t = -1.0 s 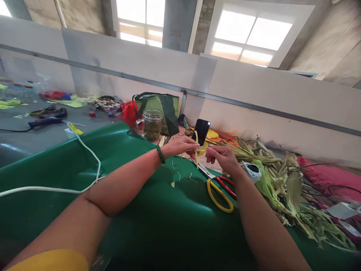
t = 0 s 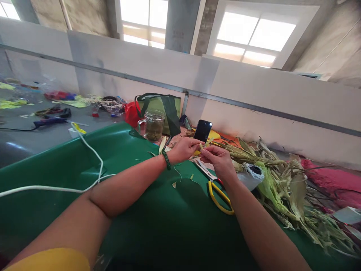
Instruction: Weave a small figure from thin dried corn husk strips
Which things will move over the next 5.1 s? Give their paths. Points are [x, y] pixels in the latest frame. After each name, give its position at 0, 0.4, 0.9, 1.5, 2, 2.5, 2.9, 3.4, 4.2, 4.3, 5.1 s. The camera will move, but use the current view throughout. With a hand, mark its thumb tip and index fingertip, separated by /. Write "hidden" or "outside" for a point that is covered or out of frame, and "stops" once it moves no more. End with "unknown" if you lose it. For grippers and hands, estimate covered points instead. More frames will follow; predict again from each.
left hand: [198, 145]/[203, 145] [205, 152]/[208, 148] [207, 150]/[207, 150] [206, 151]/[208, 149] [204, 149]/[204, 143] [206, 152]/[207, 148] [204, 154]/[205, 150] [204, 146]/[204, 141] [206, 144]/[204, 143] [208, 146]/[205, 145] [207, 153]/[206, 155]
right hand: [200, 149]/[201, 151] [198, 150]/[203, 154] [197, 152]/[196, 157] [202, 147]/[204, 151] [202, 149]/[203, 151] [203, 148]/[204, 150] [205, 148]/[206, 153] [200, 154]/[200, 151] [205, 151]/[203, 151] [203, 150]/[202, 152] [203, 152]/[204, 156]

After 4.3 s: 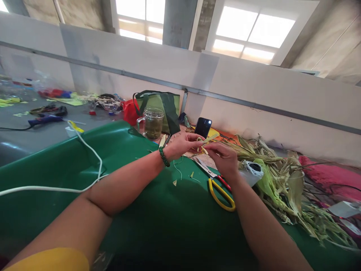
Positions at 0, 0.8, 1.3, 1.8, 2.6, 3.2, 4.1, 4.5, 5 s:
left hand: [209, 144]/[206, 143] [208, 151]/[207, 153] [207, 146]/[207, 147] [209, 147]/[206, 145] [204, 151]/[204, 149] [199, 152]/[201, 150] [200, 152]/[205, 142] [204, 149]/[207, 145] [202, 149]/[203, 146]
right hand: [204, 148]/[203, 150] [204, 150]/[205, 154] [205, 148]/[205, 151] [208, 145]/[207, 149] [205, 149]/[205, 152] [203, 152]/[205, 155] [202, 150]/[204, 148] [204, 148]/[207, 148] [204, 147]/[209, 144]

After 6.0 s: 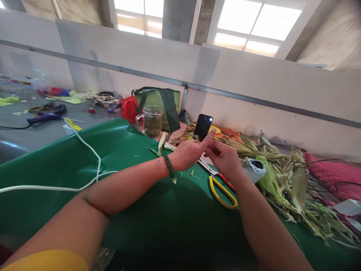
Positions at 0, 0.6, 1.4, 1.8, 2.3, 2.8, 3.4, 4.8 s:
small woven corn husk figure: [204, 151] [206, 150] [208, 146] [209, 145] [208, 143] [206, 142] [203, 140] [204, 144]
left hand: [199, 150]/[211, 130] [204, 154]/[212, 137] [217, 156]/[209, 158] [215, 152]/[208, 154] [213, 144]/[206, 144] [212, 147]/[205, 144] [209, 141]/[203, 143] [211, 141]/[204, 146]
right hand: [205, 149]/[202, 149] [207, 148]/[206, 152] [211, 143]/[214, 148] [215, 136]/[215, 143] [209, 143]/[211, 151] [212, 144]/[214, 151] [207, 142]/[209, 150] [205, 145]/[210, 156]

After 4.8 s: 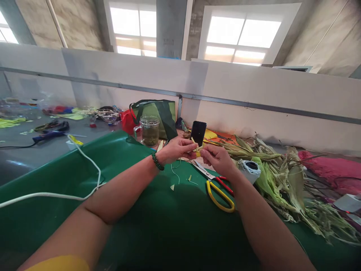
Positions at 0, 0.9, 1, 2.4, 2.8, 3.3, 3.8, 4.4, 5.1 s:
left hand: [202, 146]/[197, 151] [204, 156]/[199, 157] [204, 154]/[199, 156] [201, 155]/[198, 155] [204, 161]/[193, 164] [204, 153]/[204, 142] [202, 156]/[202, 160] [205, 162]/[199, 166] [203, 149]/[198, 153]
right hand: [198, 150]/[204, 160] [203, 149]/[206, 154] [203, 146]/[206, 153] [198, 157]/[206, 167] [196, 151]/[197, 153] [209, 139]/[212, 142] [199, 150]/[202, 151] [200, 149]/[203, 153] [196, 153]/[199, 164]

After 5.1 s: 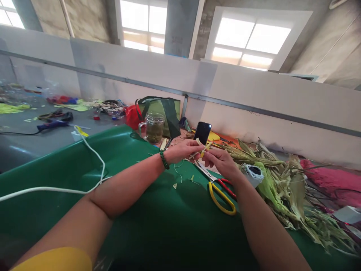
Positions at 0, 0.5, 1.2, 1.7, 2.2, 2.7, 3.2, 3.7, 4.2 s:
left hand: [210, 151]/[203, 154] [213, 150]/[204, 153] [211, 148]/[201, 153] [204, 144]/[203, 147] [197, 146]/[199, 148] [197, 145]/[199, 149] [206, 155]/[205, 150] [203, 156]/[202, 152] [206, 158]/[206, 159]
right hand: [202, 154]/[204, 165] [204, 153]/[205, 165] [203, 152]/[204, 166] [203, 150]/[201, 152] [201, 157]/[204, 166] [200, 157]/[204, 167] [201, 154]/[202, 163] [199, 157]/[199, 163] [205, 151]/[207, 157]

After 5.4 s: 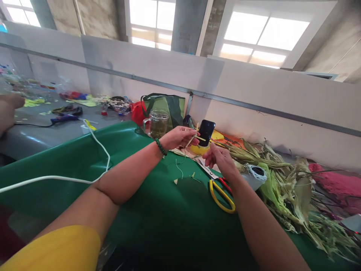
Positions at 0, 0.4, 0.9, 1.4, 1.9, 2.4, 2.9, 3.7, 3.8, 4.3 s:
small woven corn husk figure: [196, 136] [203, 142] [197, 133] [200, 141] [205, 153] [204, 155] [202, 159] [199, 147] [200, 147] [204, 150]
left hand: [202, 135]/[200, 139] [208, 147]/[206, 144] [203, 133]/[201, 131] [202, 146]/[202, 145] [207, 161]/[209, 163] [209, 159]/[203, 163] [205, 165]/[201, 166] [205, 144]/[200, 147] [205, 145]/[200, 148] [207, 154]/[204, 154]
right hand: [205, 145]/[201, 160] [194, 148]/[193, 159] [198, 146]/[195, 155] [202, 147]/[206, 158] [202, 150]/[204, 152] [210, 141]/[205, 153] [202, 148]/[207, 160] [200, 154]/[200, 159] [199, 155]/[201, 161] [208, 147]/[203, 145]

